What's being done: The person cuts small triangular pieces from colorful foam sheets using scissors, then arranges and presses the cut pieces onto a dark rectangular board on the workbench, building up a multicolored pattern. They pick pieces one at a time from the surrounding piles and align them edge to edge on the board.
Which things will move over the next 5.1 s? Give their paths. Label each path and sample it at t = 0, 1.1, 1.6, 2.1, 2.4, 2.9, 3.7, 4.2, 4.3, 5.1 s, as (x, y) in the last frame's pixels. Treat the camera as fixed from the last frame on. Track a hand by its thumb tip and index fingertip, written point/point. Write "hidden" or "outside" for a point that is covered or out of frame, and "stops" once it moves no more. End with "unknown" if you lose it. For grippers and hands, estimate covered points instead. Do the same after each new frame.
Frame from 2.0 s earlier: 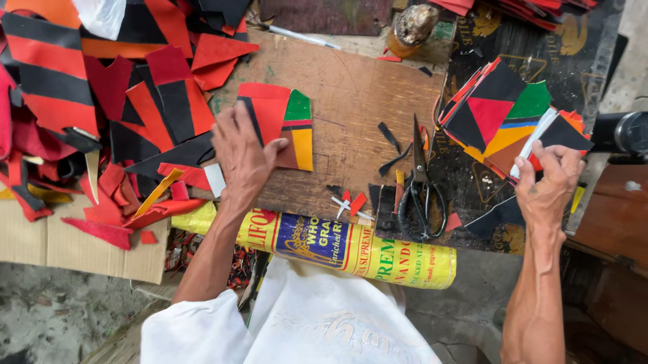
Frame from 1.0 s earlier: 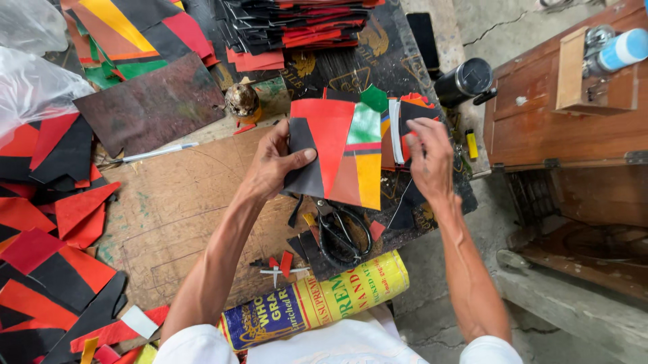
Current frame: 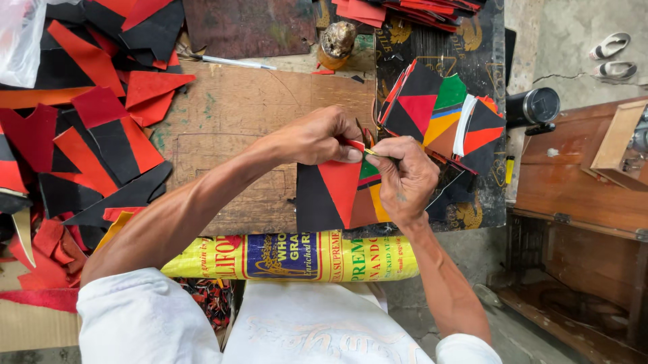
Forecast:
patchwork panel with large red triangle: (342, 187) (485, 154) (508, 137) (537, 104) (546, 78) (548, 43) (539, 25) (546, 18) stops
left hand: (357, 160)/(347, 155) (482, 137)/(481, 130) (513, 119)/(511, 108) (538, 86)/(534, 74) (547, 60)/(540, 51) (552, 38)/(556, 23) (543, 14)/outside (554, 4)/outside (551, 7)/outside outside
right hand: (374, 151)/(381, 151) (519, 133)/(534, 121) (531, 127)/(541, 113) (561, 92)/(576, 81) (575, 67)/(592, 60) (567, 38)/(599, 16) (566, 8)/outside outside (568, 1)/outside outside

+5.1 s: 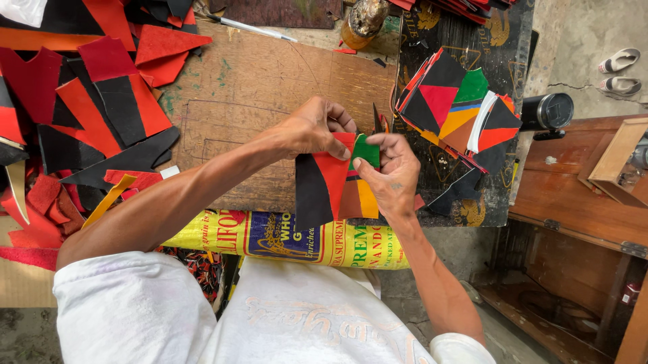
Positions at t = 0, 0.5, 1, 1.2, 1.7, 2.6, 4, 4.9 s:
patchwork panel with large red triangle: (337, 179) (333, 158) (327, 160) (325, 160) (307, 115) outside outside outside
left hand: (344, 157)/(350, 136) (342, 130)/(348, 112) (342, 128)/(345, 118) (339, 129)/(341, 119) (321, 81)/(322, 60) outside outside outside
right hand: (356, 160)/(367, 141) (361, 131)/(370, 115) (356, 135)/(366, 120) (352, 134)/(362, 121) (327, 94)/(322, 91) outside outside outside

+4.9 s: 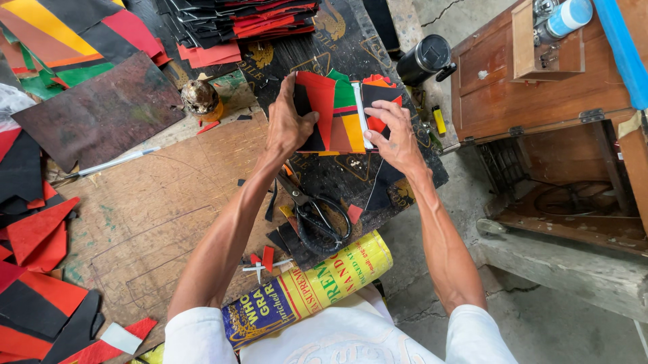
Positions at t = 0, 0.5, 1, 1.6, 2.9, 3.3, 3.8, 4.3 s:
patchwork panel with large red triangle: (326, 113) (325, 86) (326, 64) (327, 40) (335, 3) outside (338, 4) outside
left hand: (317, 114)/(294, 68) (314, 86)/(286, 38) (314, 60)/(285, 14) (318, 37)/outside (335, 16)/outside (362, 33)/outside (364, 43)/(378, 11) (383, 30)/outside
right hand: (368, 137)/(367, 112) (362, 134)/(363, 87) (365, 110)/(364, 65) (373, 83)/(364, 44) (380, 50)/(370, 13) (384, 44)/(377, 10) (390, 41)/(410, 14) (401, 30)/outside

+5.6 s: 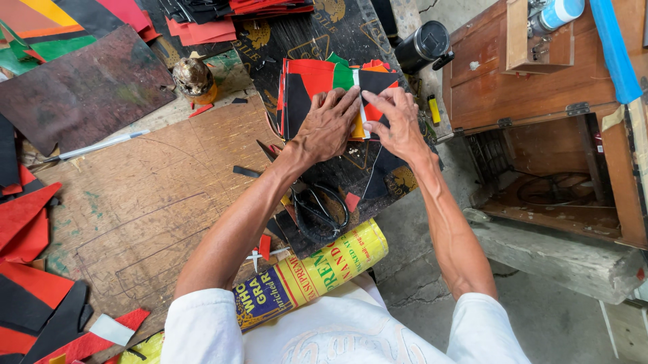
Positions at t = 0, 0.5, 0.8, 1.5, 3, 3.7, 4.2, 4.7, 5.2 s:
patchwork panel with crimson corner and yellow stripe: (71, 20) (71, 20) (71, 20) (71, 20) (71, 20) (66, 28) outside (157, 142) (174, 145)
left hand: (355, 125)/(363, 90) (359, 127)/(365, 92) (355, 129)/(361, 88) (351, 110)/(352, 80) (175, 254)/(165, 249) (40, 27)/outside outside (162, 207)/(157, 197) (138, 166)/(114, 154)
right hand: (364, 127)/(363, 93) (362, 113)/(356, 77) (358, 108)/(355, 79) (355, 95)/(356, 68) (174, 188)/(158, 177) (149, 152)/(139, 131) (157, 88)/(147, 69) (182, 52)/(169, 46) (220, 152)/(205, 130)

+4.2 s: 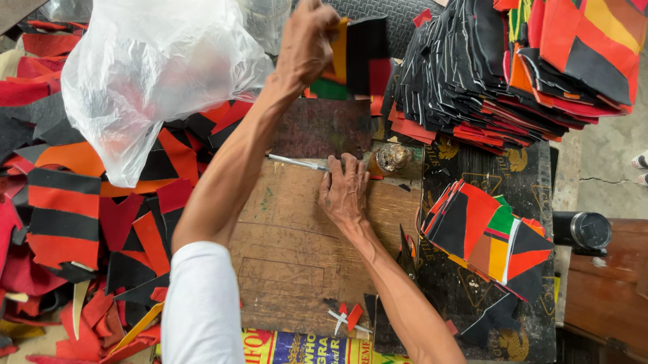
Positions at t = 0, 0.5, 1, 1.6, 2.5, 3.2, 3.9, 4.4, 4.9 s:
patchwork panel with crimson corner and yellow stripe: (349, 59) (300, 211) (309, 225) (327, 245) (456, 287) stops
dark brown rectangular template board: (324, 128) (324, 128) (324, 128) (324, 128) (372, 128) (395, 191) (392, 218) (395, 215) (401, 204)
left hand: (331, 27)/(336, 25) (269, 266)/(269, 252) (278, 224)/(267, 204) (294, 245)/(293, 241) (338, 134)/(310, 101) (335, 196)/(327, 184) (331, 215)/(325, 207) (333, 207)/(329, 195) (334, 197)/(333, 182)
right hand: (328, 171)/(332, 155) (366, 159)/(360, 150) (341, 248)/(343, 226) (360, 263)/(362, 241) (376, 254)/(382, 232) (455, 223)/(432, 209) (429, 229)/(435, 213) (430, 227)/(443, 208) (435, 220)/(449, 203)

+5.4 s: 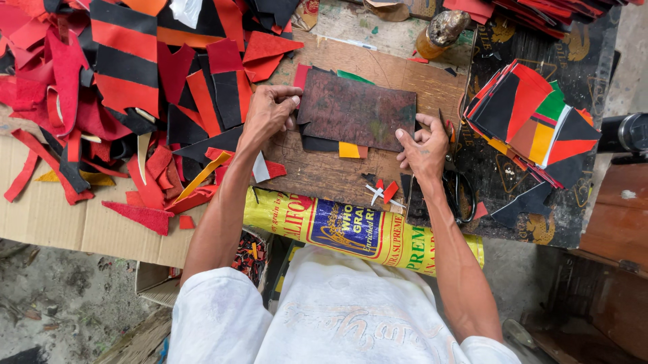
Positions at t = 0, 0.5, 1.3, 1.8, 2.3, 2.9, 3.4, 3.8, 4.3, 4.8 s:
patchwork panel with crimson corner and yellow stripe: (339, 148) (339, 148) (339, 148) (339, 148) (339, 148) (391, 118) (394, 151) (389, 169) (382, 176) (358, 158)
dark brown rectangular template board: (357, 111) (365, 107) (375, 108) (385, 112) (406, 114) (442, 101) stops
left hand: (296, 98)/(300, 89) (304, 92)/(308, 86) (318, 104)/(317, 87) (326, 111)/(325, 89) (325, 95)/(325, 85) (354, 106)/(354, 81) (371, 115)/(375, 104) (377, 116)/(372, 118) (364, 132)/(369, 113) (357, 130)/(360, 102)
right hand: (399, 131)/(417, 115) (406, 127)/(423, 111) (416, 129)/(433, 114) (426, 136)/(444, 121) (460, 131)/(471, 115) (419, 138)/(420, 124) (384, 131)/(392, 120) (382, 135)/(381, 133) (382, 147)/(386, 135) (380, 152)/(379, 150)

